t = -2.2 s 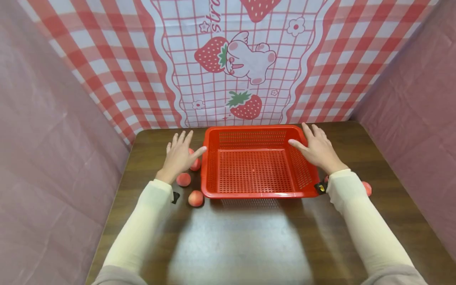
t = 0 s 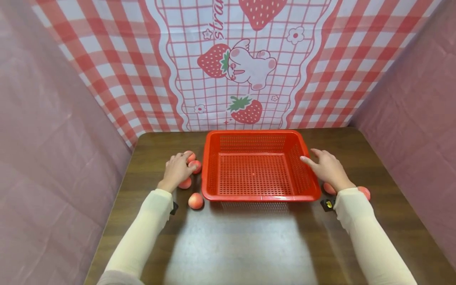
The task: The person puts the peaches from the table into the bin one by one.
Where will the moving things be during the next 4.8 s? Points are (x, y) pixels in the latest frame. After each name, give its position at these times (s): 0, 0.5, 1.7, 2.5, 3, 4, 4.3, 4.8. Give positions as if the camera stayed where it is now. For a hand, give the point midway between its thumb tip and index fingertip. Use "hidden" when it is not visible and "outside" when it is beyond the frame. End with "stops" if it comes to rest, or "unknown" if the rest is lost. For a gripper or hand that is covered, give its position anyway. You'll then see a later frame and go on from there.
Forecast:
pink peach: (195, 167) (195, 167) (197, 168) (197, 168) (196, 169) (195, 156) (196, 150) (199, 142)
left hand: (200, 159) (201, 163) (203, 164) (201, 165) (200, 167) (199, 154) (200, 149) (203, 140)

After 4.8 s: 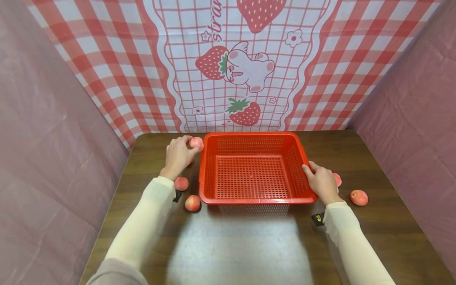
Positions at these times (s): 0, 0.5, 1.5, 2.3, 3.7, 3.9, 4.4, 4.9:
pink peach: (197, 144) (204, 138) (218, 138) (227, 142) (231, 157) stops
left hand: (201, 142) (209, 136) (223, 135) (231, 138) (237, 155) stops

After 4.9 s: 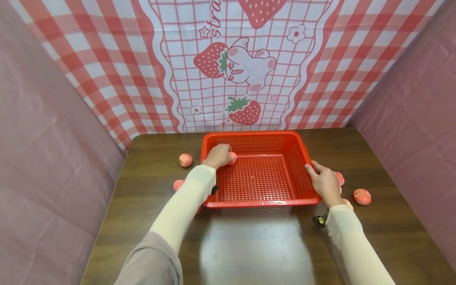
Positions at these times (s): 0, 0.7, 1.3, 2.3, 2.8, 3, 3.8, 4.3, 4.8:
left hand: (237, 155) (240, 150) (239, 143) (209, 137) (200, 144) (198, 147) (193, 156) (193, 160) (193, 161)

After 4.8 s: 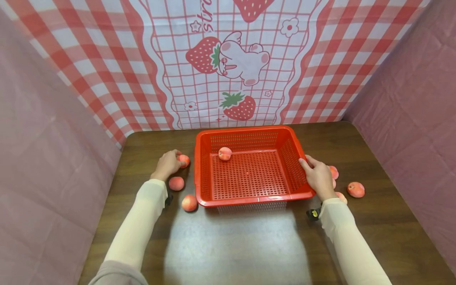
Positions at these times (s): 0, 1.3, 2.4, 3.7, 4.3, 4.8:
orange-pink peach: (183, 162) (182, 142) (191, 135) (209, 136) (216, 138) (223, 135)
left hand: (188, 158) (188, 140) (197, 134) (214, 134) (221, 136) (227, 133)

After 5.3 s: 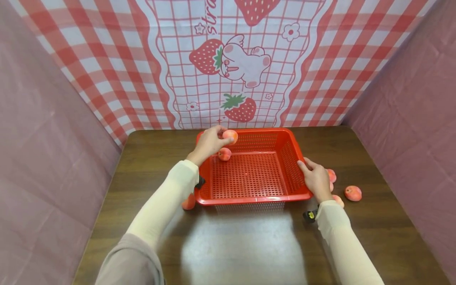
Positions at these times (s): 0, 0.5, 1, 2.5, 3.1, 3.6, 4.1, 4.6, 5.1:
orange-pink peach: (230, 137) (233, 141) (234, 146) (235, 158) (245, 161) stops
left hand: (235, 135) (237, 138) (238, 143) (240, 152) (241, 156) (240, 153) (237, 146) (234, 140) (223, 136)

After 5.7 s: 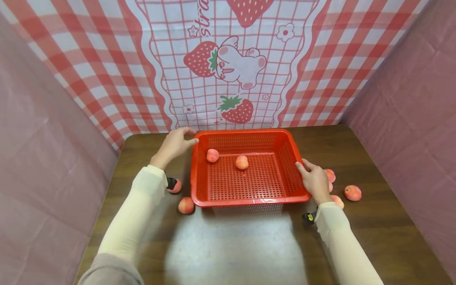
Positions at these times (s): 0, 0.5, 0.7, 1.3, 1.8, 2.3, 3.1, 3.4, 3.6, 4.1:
left hand: (202, 136) (193, 148) (188, 156) (182, 172) (179, 178) (181, 181) (180, 181) stops

